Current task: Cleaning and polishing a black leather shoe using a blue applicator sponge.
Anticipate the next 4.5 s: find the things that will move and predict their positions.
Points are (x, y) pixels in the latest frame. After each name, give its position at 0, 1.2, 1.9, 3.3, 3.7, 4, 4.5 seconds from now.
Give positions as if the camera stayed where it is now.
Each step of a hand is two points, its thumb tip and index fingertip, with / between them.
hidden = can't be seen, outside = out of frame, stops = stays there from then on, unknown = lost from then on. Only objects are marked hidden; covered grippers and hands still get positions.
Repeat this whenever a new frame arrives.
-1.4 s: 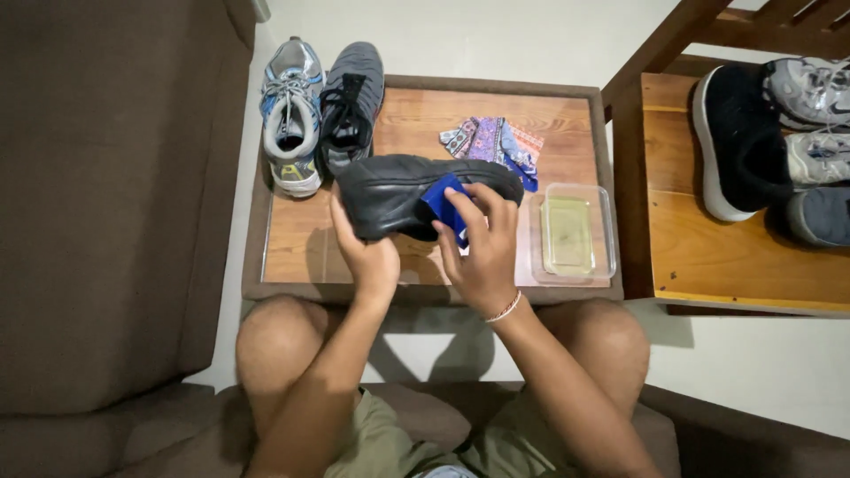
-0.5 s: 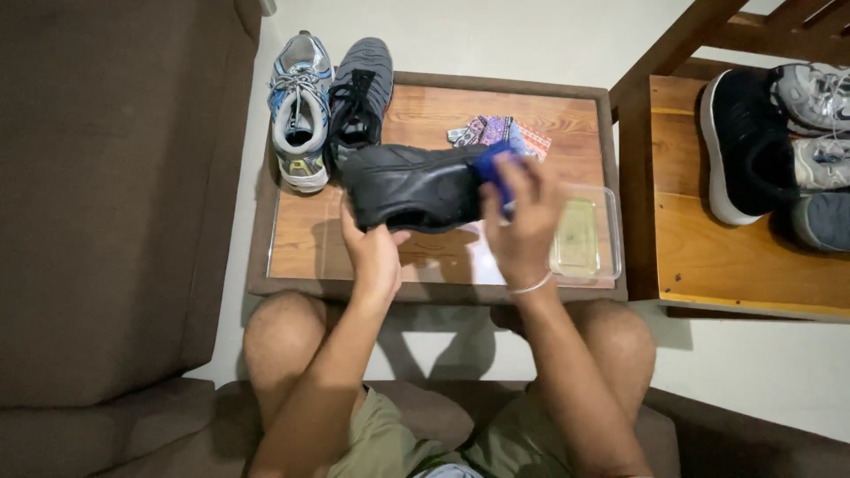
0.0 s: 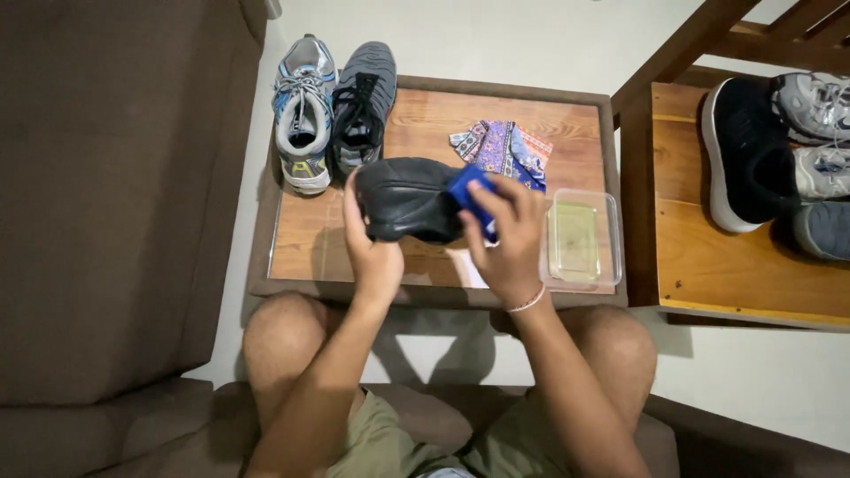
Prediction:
black leather shoe: (428, 200) (431, 222) (407, 197) (446, 255) (457, 277) (453, 276) (450, 282)
blue applicator sponge: (474, 195) (448, 204) (501, 194) (496, 274) stops
left hand: (384, 207)/(354, 168) (406, 217)/(376, 170) (367, 200)/(327, 155) (470, 295)/(495, 302) (468, 341)/(484, 341) (454, 330)/(484, 323) (439, 309)/(407, 263)
right hand: (463, 211)/(470, 186) (436, 224)/(436, 202) (501, 203)/(514, 180) outside outside outside (530, 326)/(543, 312)

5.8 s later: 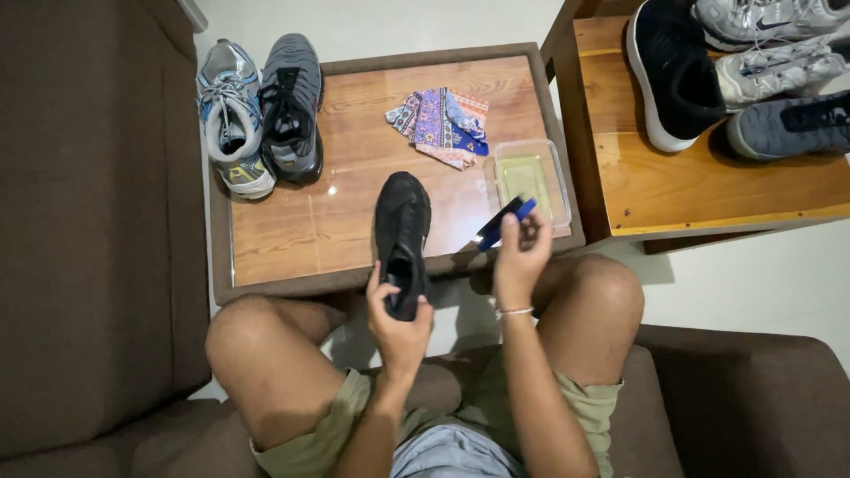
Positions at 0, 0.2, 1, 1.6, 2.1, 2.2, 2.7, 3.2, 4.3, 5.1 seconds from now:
black leather shoe: (402, 242) (388, 218) (367, 154) (370, 176) (363, 169) (356, 168) (379, 175) (397, 184) (361, 188) (358, 192)
blue applicator sponge: (505, 223) (551, 171) (426, 149) (424, 108) (422, 126) (411, 168) (427, 138) (450, 100) (397, 202) (387, 209)
left hand: (421, 298)/(398, 293) (390, 275)/(361, 272) (347, 189)/(341, 206) (361, 223)/(344, 249) (390, 250)/(369, 269) (391, 252)/(370, 272) (415, 263)/(389, 279) (421, 263)/(391, 282) (355, 246)/(345, 272) (353, 235)/(346, 264)
right hand: (505, 220)/(523, 212) (532, 167)/(561, 159) (420, 161)/(420, 118) (419, 139)/(410, 100) (420, 146)/(405, 117) (412, 181)/(394, 155) (421, 161)/(400, 146) (439, 124)/(418, 104) (396, 223)/(378, 197) (390, 220)/(370, 190)

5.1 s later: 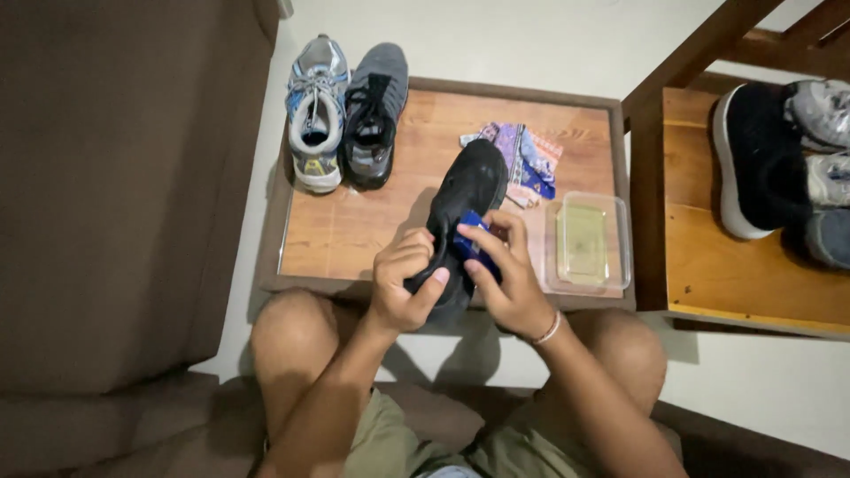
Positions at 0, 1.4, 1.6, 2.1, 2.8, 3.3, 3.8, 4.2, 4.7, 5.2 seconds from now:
blue applicator sponge: (474, 240) (516, 189) (485, 221) (475, 246) (491, 205) (466, 262) (471, 254) (479, 236) (481, 222) (511, 196)
left hand: (446, 263)/(425, 287) (441, 262)/(423, 288) (442, 259)/(422, 285) (434, 260)/(414, 285) (431, 250)/(416, 282) (400, 247)/(402, 280) (420, 246)/(411, 276) (416, 261)/(415, 279) (434, 271)/(418, 286) (482, 277)/(457, 278)
right hand: (474, 251)/(465, 218) (502, 212)/(501, 180) (482, 237)/(476, 205) (465, 257)/(466, 222) (479, 230)/(479, 201) (452, 280)/(448, 256) (459, 267)/(456, 238) (471, 247)/(472, 217) (474, 236)/(475, 205) (498, 201)/(503, 176)

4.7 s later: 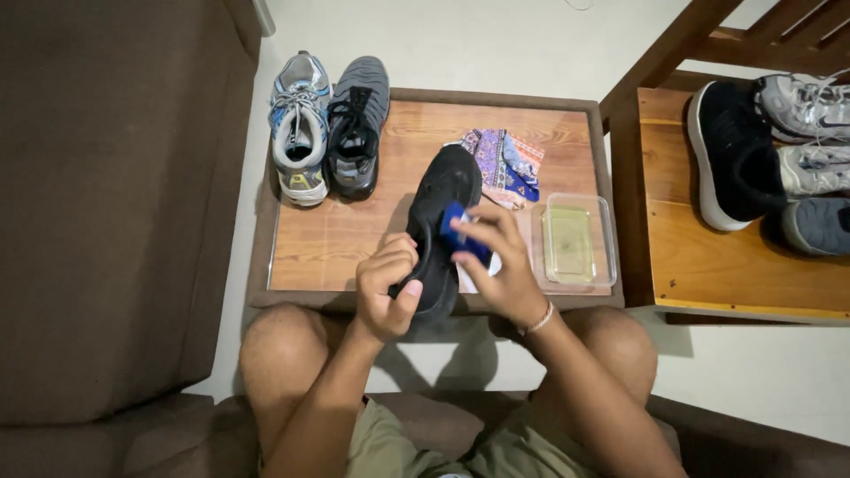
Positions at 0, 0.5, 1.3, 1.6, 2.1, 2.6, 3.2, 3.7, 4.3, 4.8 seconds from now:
black leather shoe: (434, 230) (443, 228) (444, 240) (440, 243) (439, 241) (454, 270) (450, 208) (456, 219) (450, 218) (448, 212)
blue applicator sponge: (464, 231) (494, 203) (503, 198) (498, 200) (495, 199) (492, 203) (481, 230) (513, 197) (493, 196) (484, 218)
left hand: (418, 281)/(404, 296) (468, 284)/(443, 286) (447, 307)/(444, 278) (431, 269)/(398, 250) (408, 260)/(407, 254) (435, 273)/(442, 254) (424, 238)/(431, 221) (411, 239)/(420, 216) (406, 226)/(411, 207) (403, 237)/(410, 208)
right hand: (457, 245)/(456, 215) (482, 209)/(486, 184) (490, 205)/(494, 178) (486, 207)/(488, 178) (485, 205)/(486, 176) (478, 215)/(477, 189) (468, 235)/(461, 220) (492, 210)/(483, 198) (483, 207)/(472, 188) (473, 229)/(461, 210)

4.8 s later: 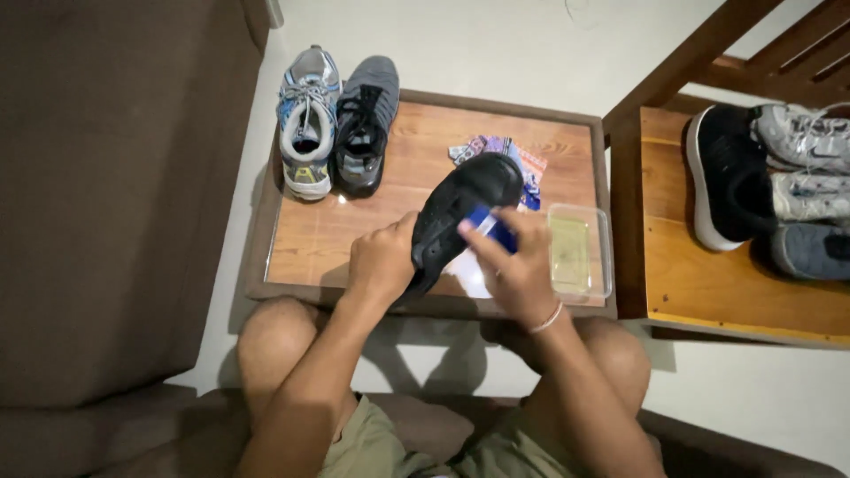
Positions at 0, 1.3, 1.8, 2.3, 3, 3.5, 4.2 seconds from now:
black leather shoe: (453, 222) (433, 202) (420, 201) (407, 193) (447, 220) (456, 224) (453, 231)
blue applicator sponge: (491, 230) (443, 271) (438, 271) (428, 279) (494, 210) (470, 232) (495, 210)
left hand: (407, 244)/(414, 215) (400, 229)/(405, 232) (395, 220)/(399, 226) (383, 210)/(389, 216) (404, 241)/(409, 232) (409, 235)/(417, 218) (408, 240)/(416, 222)
right hand: (479, 240)/(469, 221) (436, 285)/(425, 264) (434, 284)/(418, 267) (427, 289)/(409, 281) (476, 227)/(476, 198) (467, 236)/(459, 218) (483, 226)/(483, 205)

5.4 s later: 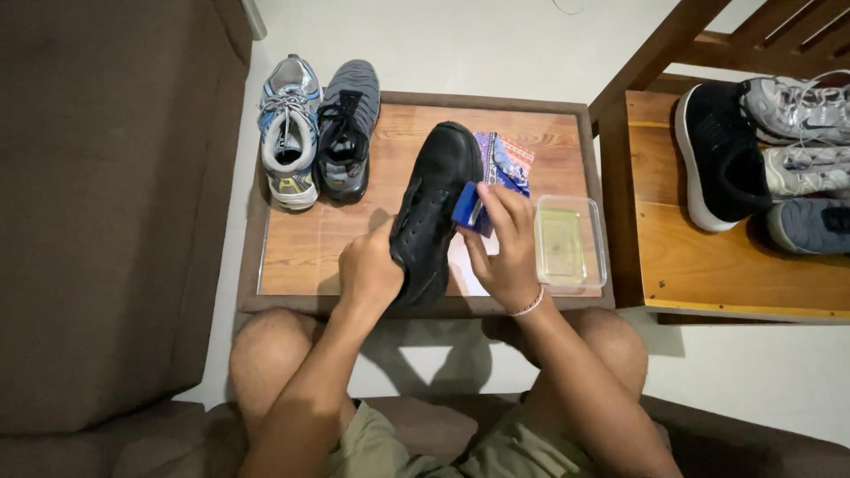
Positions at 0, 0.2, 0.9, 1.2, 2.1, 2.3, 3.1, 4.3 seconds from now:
black leather shoe: (432, 212) (423, 201) (438, 218) (435, 214) (436, 235) (444, 226) (427, 224) (385, 195)
blue applicator sponge: (473, 210) (421, 265) (487, 192) (514, 177) (463, 211) (526, 177) (463, 212) (552, 207)
left hand: (393, 243)/(400, 232) (385, 237)/(393, 233) (394, 236)/(400, 214) (394, 218)/(400, 198) (415, 224)/(423, 207) (403, 225)/(413, 207) (418, 234)/(420, 234) (384, 207)/(384, 207)
right hand: (459, 230)/(470, 194) (426, 269)/(422, 241) (472, 208)/(474, 183) (492, 189)/(491, 167) (464, 218)/(459, 199) (507, 188)/(507, 164) (455, 230)/(442, 214) (535, 223)/(539, 194)

